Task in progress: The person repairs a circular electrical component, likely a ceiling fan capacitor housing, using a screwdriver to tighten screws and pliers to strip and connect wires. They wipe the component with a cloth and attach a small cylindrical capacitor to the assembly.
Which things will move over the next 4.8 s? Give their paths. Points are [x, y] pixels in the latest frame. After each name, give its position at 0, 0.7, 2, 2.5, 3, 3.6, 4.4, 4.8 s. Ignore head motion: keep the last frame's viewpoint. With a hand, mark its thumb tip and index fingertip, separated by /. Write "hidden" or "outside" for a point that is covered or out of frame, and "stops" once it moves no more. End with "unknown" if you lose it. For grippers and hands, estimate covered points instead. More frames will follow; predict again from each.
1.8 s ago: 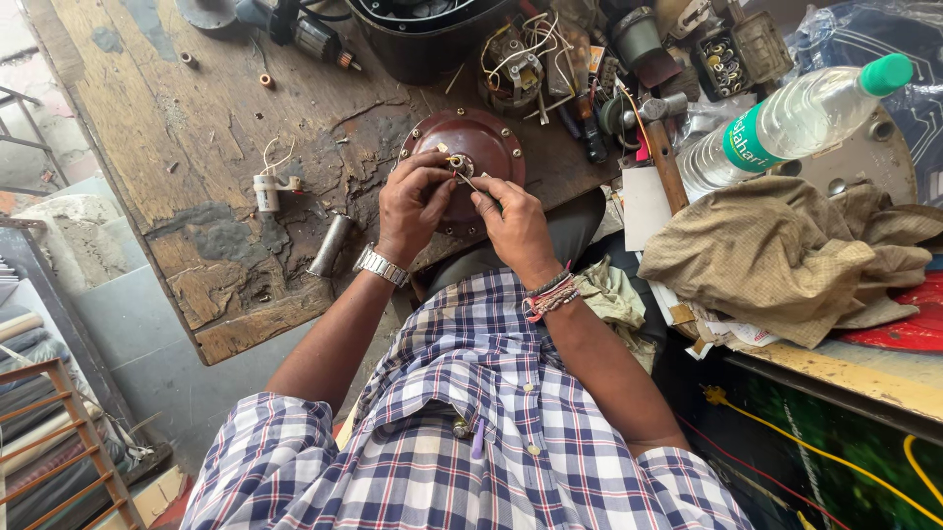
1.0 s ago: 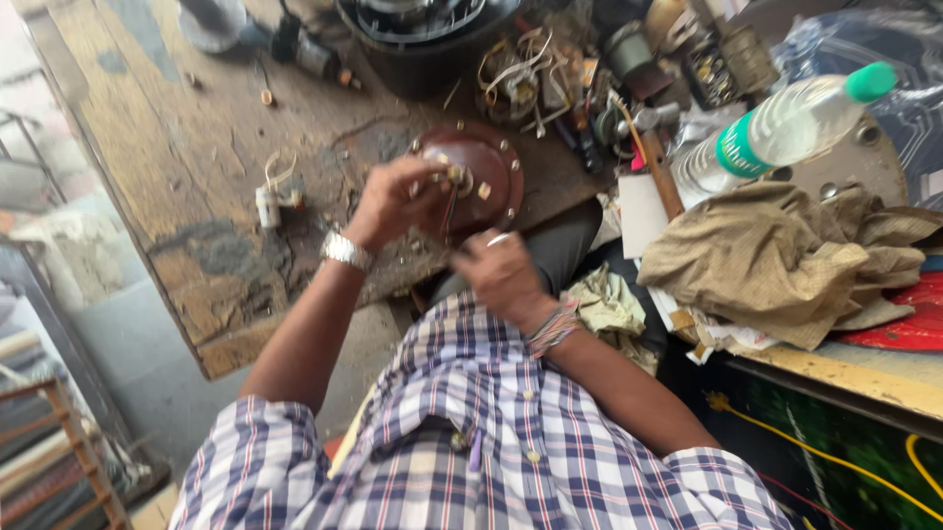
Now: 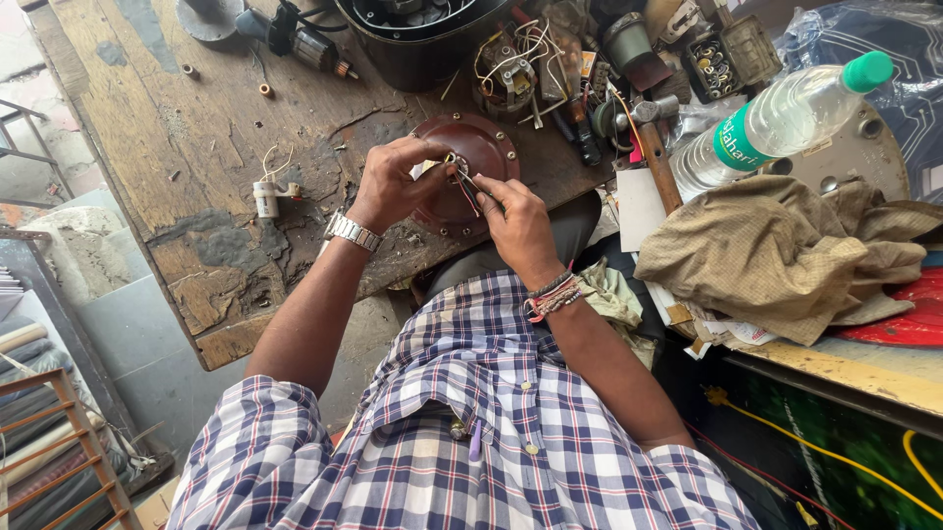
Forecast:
green-handled screwdriver: [479, 190] [476, 182] [475, 188] [470, 186] [465, 184] [471, 208] [477, 236] [483, 236]
left hand: [451, 170]/[448, 153] [449, 171]/[445, 156] [414, 112]/[485, 107] [421, 112]/[506, 147] [440, 200]/[438, 173] [435, 224]/[430, 213] [415, 218]/[417, 224] [404, 219]/[408, 229]
right hand: [481, 197]/[479, 177] [486, 179]/[475, 166] [484, 183]/[481, 178] [473, 194]/[468, 184] [467, 193]/[464, 175] [462, 241]/[456, 231] [457, 234]/[466, 213] [472, 222]/[480, 222]

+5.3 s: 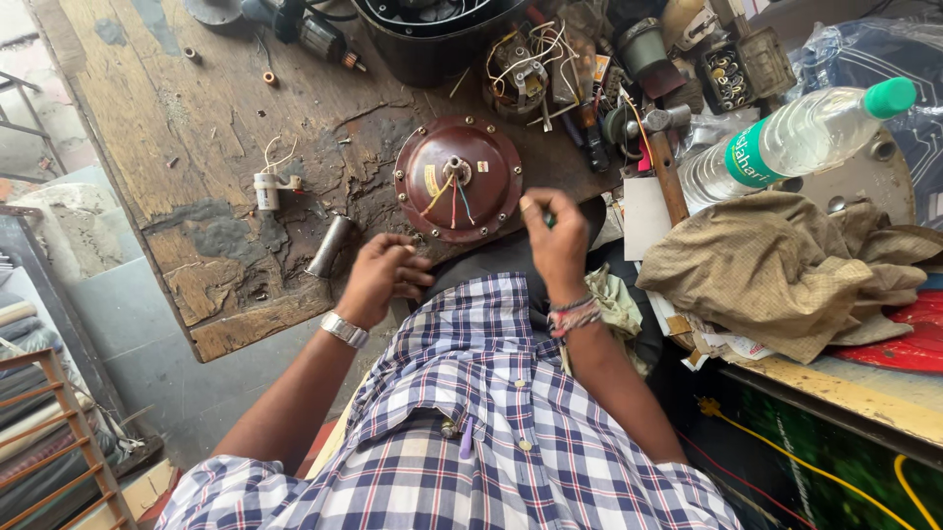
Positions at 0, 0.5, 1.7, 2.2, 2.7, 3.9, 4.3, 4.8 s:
maroon round fan motor housing: [458, 180] [449, 174] [473, 172] [476, 163] stops
green-handled screwdriver: [547, 216] [520, 203] [531, 228] [542, 250] [514, 277] stops
white capacitor with bracket and wires: [270, 191] [270, 191] [270, 191] [270, 191] [261, 189] [293, 158] [338, 137] [338, 137]
grey metal tube: [332, 246] [332, 246] [332, 246] [332, 246] [332, 246] [332, 246] [332, 246] [265, 174]
left hand: [406, 247]/[410, 241] [396, 228]/[373, 196] [408, 190]/[391, 146] [378, 172]/[376, 146] [274, 211]/[264, 175] [312, 178]/[302, 157] [306, 186]/[284, 173] [281, 201]/[257, 204]
right hand: [522, 201]/[526, 201] [506, 198]/[517, 173] [509, 226]/[523, 217] [516, 246]/[520, 232] [489, 275]/[488, 261] stops

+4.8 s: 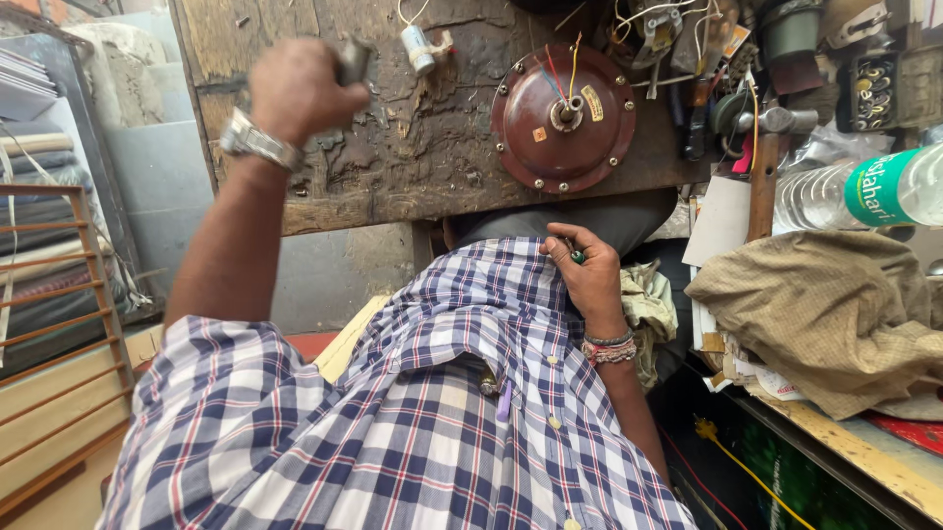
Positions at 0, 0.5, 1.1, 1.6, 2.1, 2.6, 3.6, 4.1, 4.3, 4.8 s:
green-handled screwdriver: [575, 253] [580, 251] [567, 249] [563, 247] [547, 202] [578, 197] [821, 157] [647, 137] [643, 138] [636, 146]
white capacitor with bracket and wires: [421, 50] [421, 50] [421, 50] [421, 50] [421, 50] [421, 50] [449, 6] [570, 113] [573, 118] [574, 129]
left hand: [359, 98]/[333, 93] [315, 167]/[282, 171] [312, 187]/[290, 183] [313, 191]/[292, 184] [483, 172]/[488, 171] [544, 170]/[555, 168] [475, 23]/outside [591, 135]/[584, 88] [593, 141]/[586, 94] [594, 162]/[587, 108]
right hand: [546, 243]/[549, 227] [551, 240]/[553, 223] [543, 239]/[543, 225] [538, 240]/[538, 225] [522, 192]/[527, 170] [566, 186]/[575, 164] [813, 126]/[804, 109] [611, 121]/[615, 114] stops

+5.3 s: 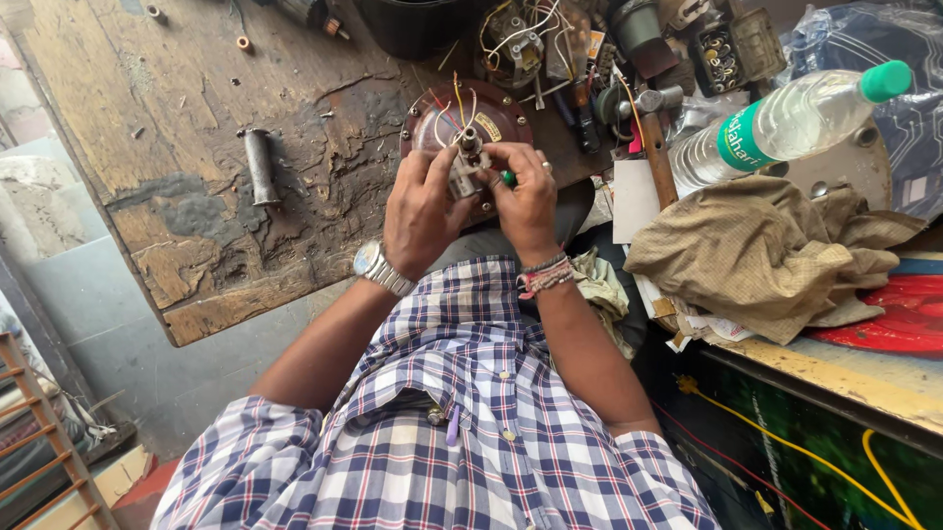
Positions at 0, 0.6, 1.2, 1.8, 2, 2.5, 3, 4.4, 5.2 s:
maroon round fan motor housing: [467, 146] [467, 146] [467, 146] [467, 146] [467, 146] [467, 146] [467, 153] [478, 165] [478, 169]
green-handled screwdriver: [507, 177] [502, 160] [500, 157] [498, 159] [513, 172] [496, 199] [490, 192] [503, 205] [488, 195]
left hand: [470, 203]/[453, 144] [462, 191]/[463, 125] [466, 189]/[469, 126] [466, 177]/[466, 125] [470, 178]/[466, 126] [473, 176]/[465, 131] [473, 179]/[465, 130] [477, 190]/[468, 141] [474, 190]/[464, 143]
right hand: [479, 172]/[486, 151] [473, 160]/[481, 137] [478, 155]/[481, 133] [474, 158]/[479, 132] [493, 169]/[500, 142] [487, 202]/[489, 180] [491, 197]/[487, 178] [503, 189]/[493, 185] [486, 195]/[494, 191]

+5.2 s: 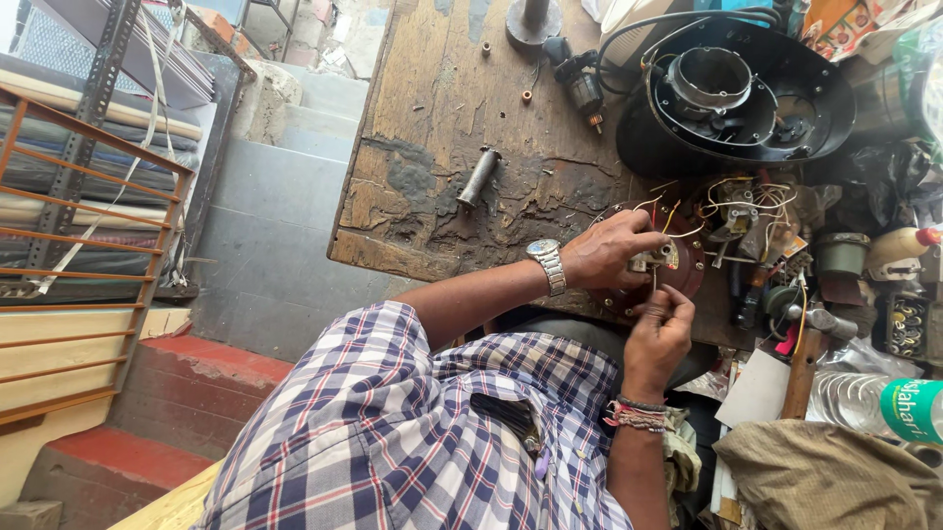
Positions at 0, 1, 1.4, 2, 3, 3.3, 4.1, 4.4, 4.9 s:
maroon round fan motor housing: [651, 265] [673, 245] [666, 245] [668, 246] [669, 256] stops
green-handled screwdriver: [656, 291] [679, 292] [661, 291] [664, 278] [672, 294] [655, 294] [650, 291] [657, 280] [649, 290]
left hand: [646, 280]/[666, 239] [656, 266]/[683, 226] [652, 264]/[681, 225] [652, 265]/[684, 229] [655, 268]/[686, 230] [651, 268]/[679, 230] [649, 267]/[677, 229] [648, 268]/[677, 232] [649, 270]/[685, 228]
right hand: [656, 291]/[661, 292] [670, 286]/[684, 287] [657, 278]/[668, 285] [672, 278]/[664, 279] [666, 288]/[677, 289] [652, 283]/[649, 283] [653, 277]/[652, 275] [657, 277]/[663, 274] [642, 285]/[657, 277]

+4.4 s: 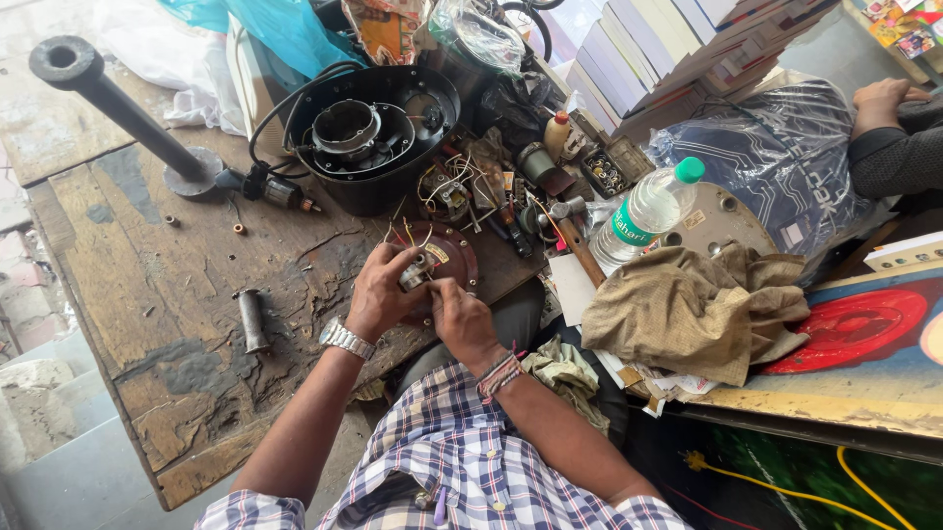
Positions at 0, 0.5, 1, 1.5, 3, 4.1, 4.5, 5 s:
green-handled screwdriver: [436, 290] [444, 298] [535, 345] [535, 344] [526, 344] [514, 330] [492, 278] [488, 255]
white capacitor with bracket and wires: [414, 274] [412, 272] [413, 267] [408, 264] [406, 255] stops
left hand: [426, 286]/[419, 248] [426, 288]/[418, 243] [419, 298]/[399, 245] [422, 292]/[405, 236] [395, 257]/[388, 208] [388, 266]/[381, 238] [404, 285]/[400, 269] [432, 280]/[430, 268]
right hand: [434, 288]/[436, 282] [436, 299]/[441, 285] [522, 345]/[524, 336] [522, 341]/[522, 335] [514, 341]/[514, 337] [508, 328]/[508, 325] [463, 275]/[467, 265] [463, 245]/[467, 243]

